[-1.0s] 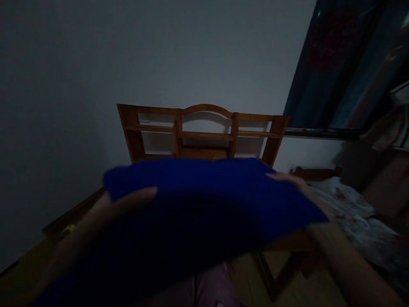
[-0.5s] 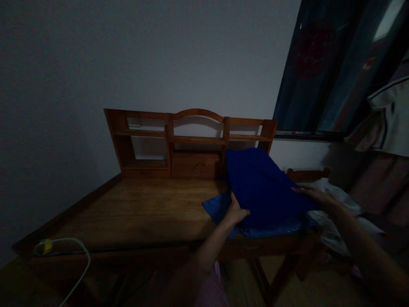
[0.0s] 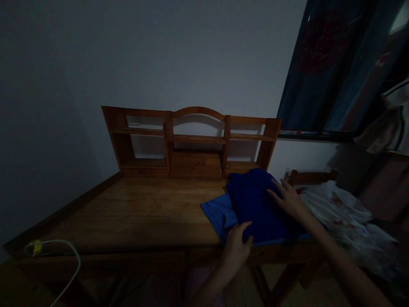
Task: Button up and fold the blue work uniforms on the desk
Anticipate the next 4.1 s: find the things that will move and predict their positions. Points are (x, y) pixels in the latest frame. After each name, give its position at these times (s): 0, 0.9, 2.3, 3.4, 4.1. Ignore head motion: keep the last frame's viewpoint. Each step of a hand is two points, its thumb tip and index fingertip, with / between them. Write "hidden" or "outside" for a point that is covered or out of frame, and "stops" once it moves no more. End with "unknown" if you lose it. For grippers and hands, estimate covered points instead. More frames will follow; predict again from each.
left hand: (252, 239)/(252, 224) (187, 183)/(190, 182) (187, 185)/(189, 185) stops
right hand: (272, 193)/(275, 181) (191, 181)/(188, 179) (190, 187)/(188, 185) stops

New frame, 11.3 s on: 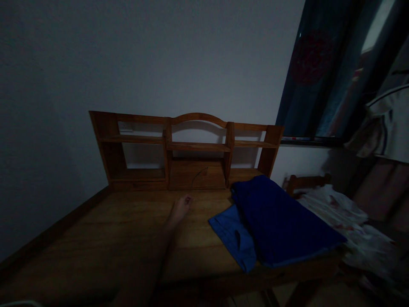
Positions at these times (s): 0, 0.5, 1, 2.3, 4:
left hand: (191, 200)/(193, 200) (191, 200)/(193, 200) (191, 200)/(193, 200) (191, 200)/(193, 200) (135, 305)/(128, 298)

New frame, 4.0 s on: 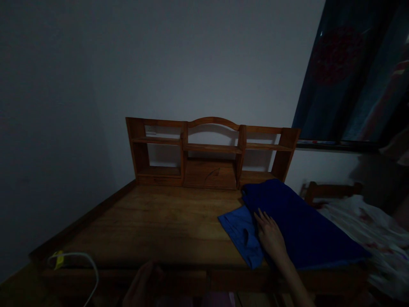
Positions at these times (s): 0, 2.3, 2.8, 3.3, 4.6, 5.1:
dark blue work uniform with reflective stripes: (294, 225) (293, 226) (293, 225) (294, 224) (265, 235) (256, 212)
right hand: (264, 229)/(255, 213) (279, 218)/(277, 211) (262, 222)/(267, 210) (275, 216)/(274, 210) (261, 183)/(250, 175) (274, 145)/(265, 146)

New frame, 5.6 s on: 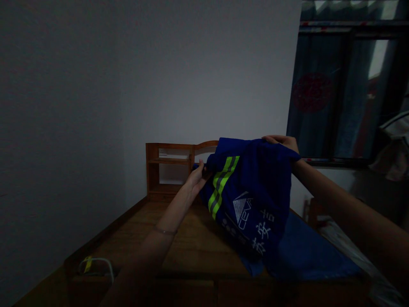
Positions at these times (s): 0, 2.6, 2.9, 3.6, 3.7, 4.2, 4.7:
dark blue work uniform with reflective stripes: (251, 194) (226, 238) (225, 241) (222, 249) (224, 249) (223, 247) (226, 248)
left hand: (203, 160)/(208, 166) (176, 231)/(174, 228) (203, 217)/(198, 218) (194, 241)/(190, 238) (196, 247)/(190, 231) (190, 217)/(188, 219) (198, 215)/(198, 203)
right hand: (267, 138)/(264, 138) (269, 258)/(267, 251) (237, 242)/(239, 233) (246, 244)/(240, 244) (254, 253)/(248, 247) (276, 275)/(269, 255) unknown

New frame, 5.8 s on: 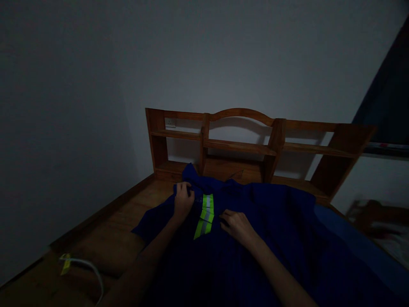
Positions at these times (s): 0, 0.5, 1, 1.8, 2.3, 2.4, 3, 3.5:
dark blue work uniform with reflective stripes: (246, 246) (246, 258) (245, 264) stops
left hand: (192, 192)/(192, 187) (216, 216)/(217, 214) (215, 218)/(218, 216) (214, 215)/(219, 213) (214, 215)/(220, 212) (214, 215)/(220, 212) (216, 218)/(219, 217) (215, 214)/(219, 212)
right hand: (222, 223)/(219, 220) (224, 215)/(222, 216) stops

